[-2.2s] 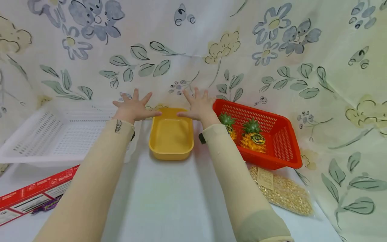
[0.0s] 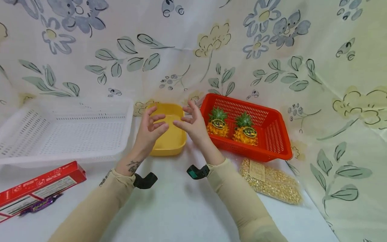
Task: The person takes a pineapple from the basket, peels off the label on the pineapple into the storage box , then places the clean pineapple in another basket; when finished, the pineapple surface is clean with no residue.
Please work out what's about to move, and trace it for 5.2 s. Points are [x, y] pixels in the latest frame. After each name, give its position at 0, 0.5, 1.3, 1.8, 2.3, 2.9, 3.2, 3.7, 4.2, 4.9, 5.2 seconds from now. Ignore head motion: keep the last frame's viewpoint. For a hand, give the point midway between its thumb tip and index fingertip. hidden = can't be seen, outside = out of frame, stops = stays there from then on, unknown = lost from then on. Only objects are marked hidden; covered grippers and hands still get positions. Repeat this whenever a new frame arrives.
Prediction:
left hand: [161, 116] [159, 140] [129, 160] [105, 154] stops
right hand: [181, 110] [181, 123] [184, 131] [188, 130] [202, 112] [236, 96] [249, 105] [249, 119] [243, 125] [240, 132] [240, 132]

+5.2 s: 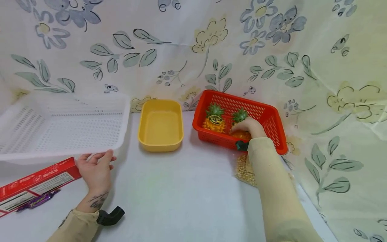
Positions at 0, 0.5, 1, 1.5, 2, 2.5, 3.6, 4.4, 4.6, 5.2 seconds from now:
small pineapple with green crown: [240, 129] [243, 124] [222, 114] [182, 132] [161, 171] [164, 182] [166, 182] [165, 178] [166, 178] [165, 172]
oval pineapple label with white back: hidden hidden hidden hidden [175, 164] [175, 174] [175, 174] [176, 168] [176, 170] [175, 163]
left hand: [99, 149] [96, 150] [96, 151] [94, 152] [92, 154] [92, 154] [138, 176] [140, 182] [140, 183] [140, 176]
right hand: [237, 128] [240, 123] [220, 112] [182, 132] [167, 173] [168, 182] [169, 183] [183, 168] [182, 174] [179, 170]

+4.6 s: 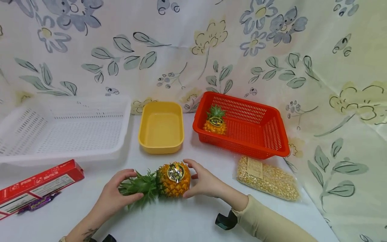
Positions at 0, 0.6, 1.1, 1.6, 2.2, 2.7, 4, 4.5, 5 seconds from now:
small pineapple with green crown: [165, 181] [164, 175] [162, 166] stops
oval pineapple label with white back: [175, 172] [175, 166] [171, 158] [173, 155] [171, 156] [171, 155] [168, 117] [169, 131] [170, 144]
left hand: [140, 185] [139, 179] [137, 169] stops
right hand: [182, 177] [179, 172] [175, 163] [177, 159] [164, 149] [167, 151] [172, 120] [171, 131] [173, 135]

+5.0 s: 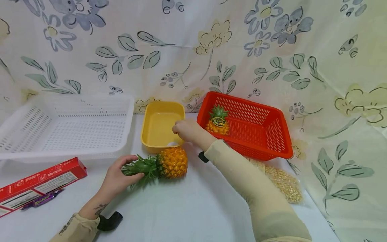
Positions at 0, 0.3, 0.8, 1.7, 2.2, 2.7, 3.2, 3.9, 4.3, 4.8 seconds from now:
small pineapple with green crown: [164, 165] [165, 165] [164, 165] [164, 165] [164, 165] [165, 166] [165, 166] [170, 165] [166, 167] [163, 177]
left hand: [140, 168] [140, 168] [140, 167] [140, 167] [140, 168] [140, 169] [146, 169] [183, 155] [182, 162] [179, 181]
right hand: [176, 134] [175, 132] [185, 126] [211, 141] [218, 138] stops

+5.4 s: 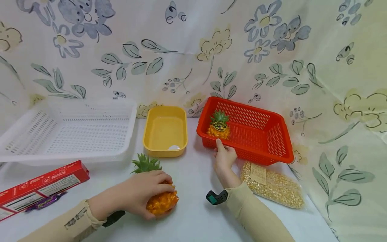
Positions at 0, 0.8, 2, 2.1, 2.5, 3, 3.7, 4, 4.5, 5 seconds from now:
small pineapple with green crown: [157, 192] [156, 191] [151, 190] [150, 190] [147, 190] [144, 197] [134, 136] [120, 116] [107, 121] [108, 137]
left hand: [165, 206] [167, 189] [152, 194] [151, 195] [149, 197] [146, 204] [136, 143] [121, 120] [111, 122] [118, 103]

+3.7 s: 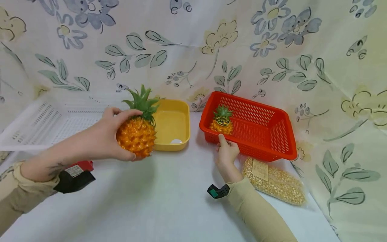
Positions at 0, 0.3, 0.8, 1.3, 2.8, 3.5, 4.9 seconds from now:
small pineapple with green crown: [137, 130] [123, 109] [110, 114] [111, 130] stops
left hand: [139, 137] [125, 113] [114, 115] [121, 97] [116, 153] [114, 148] [115, 146]
right hand: [222, 137] [222, 137] [222, 137] [222, 137] [223, 136] [223, 136] [199, 103]

